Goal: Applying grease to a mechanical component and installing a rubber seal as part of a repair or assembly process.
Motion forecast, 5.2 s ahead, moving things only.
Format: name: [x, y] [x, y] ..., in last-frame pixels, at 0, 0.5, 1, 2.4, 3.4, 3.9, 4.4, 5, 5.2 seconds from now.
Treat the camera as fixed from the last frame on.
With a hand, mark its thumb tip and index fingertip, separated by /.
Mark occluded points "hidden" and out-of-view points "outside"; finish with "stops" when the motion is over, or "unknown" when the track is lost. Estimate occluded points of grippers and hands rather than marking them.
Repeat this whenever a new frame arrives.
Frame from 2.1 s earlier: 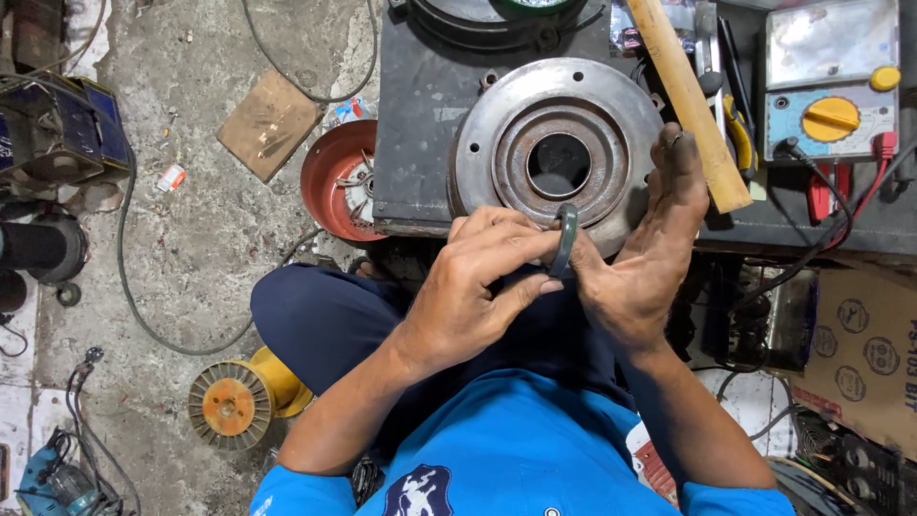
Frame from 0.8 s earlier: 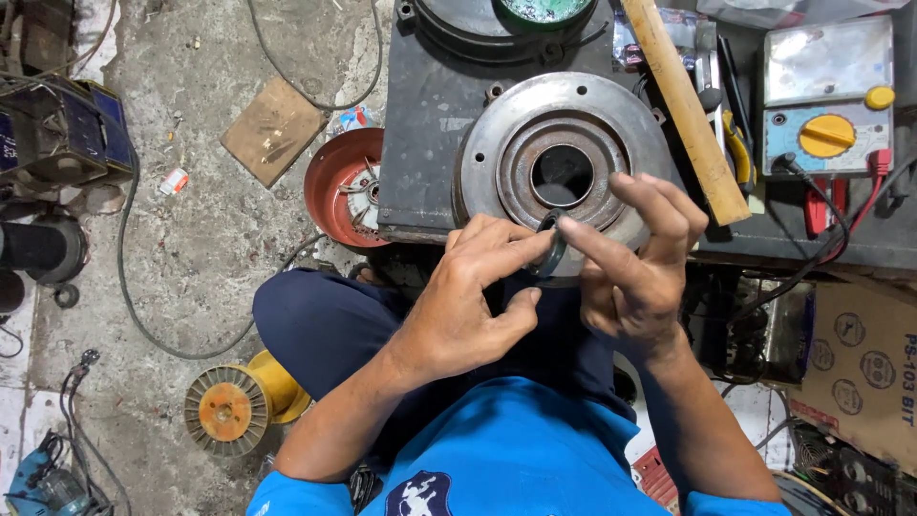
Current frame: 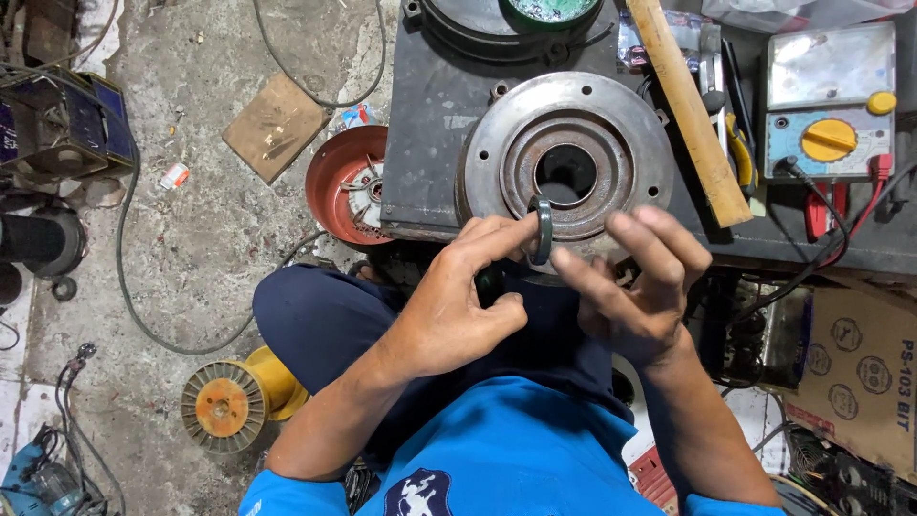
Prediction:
black rubber seal ring: [540, 231] [540, 229] [551, 251] [590, 261] [506, 197] [584, 182] [573, 186] stops
left hand: [511, 303]/[545, 220] [510, 302]/[544, 219] [517, 315]/[554, 247] [581, 304]/[610, 257] [506, 249]/[522, 191] [599, 241]/[601, 174] [592, 245]/[591, 174] [600, 241]/[587, 173] [575, 199]/[575, 151]
right hand: [591, 247]/[548, 262] [576, 245]/[541, 262] [632, 232]/[588, 210] [616, 291]/[612, 266] [676, 297]/[685, 262] [691, 279]/[707, 253] [685, 273]/[701, 249] [681, 273]/[696, 248] [683, 263]/[715, 243]

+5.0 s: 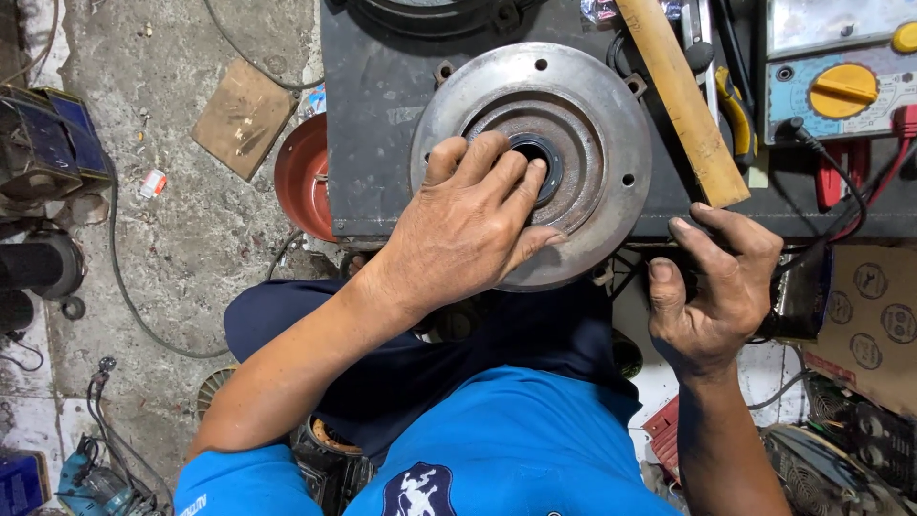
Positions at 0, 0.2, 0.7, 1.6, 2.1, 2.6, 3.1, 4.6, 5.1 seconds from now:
left hand: [558, 233]/[536, 156] [521, 192]/[515, 136] [457, 186]/[485, 126] [446, 191]/[476, 160] [448, 192]/[477, 164] [449, 194]/[476, 168] [449, 193]/[476, 167] [524, 207]/[528, 138] [515, 199]/[529, 138]
right hand: [656, 255]/[672, 225] [655, 246]/[690, 222] [529, 228]/[549, 120] [525, 225]/[518, 104] [528, 218]/[529, 99] [530, 220]/[526, 98] [525, 221]/[528, 101] [566, 196]/[562, 144] [572, 200]/[562, 151]

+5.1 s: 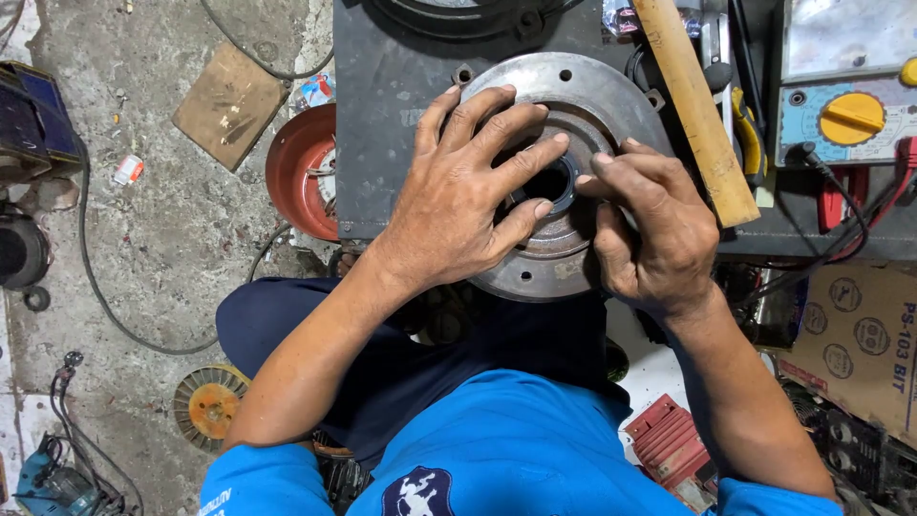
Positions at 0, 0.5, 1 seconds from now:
right hand: [601, 206]/[598, 157] [593, 221]/[584, 181] [584, 230]/[578, 182]

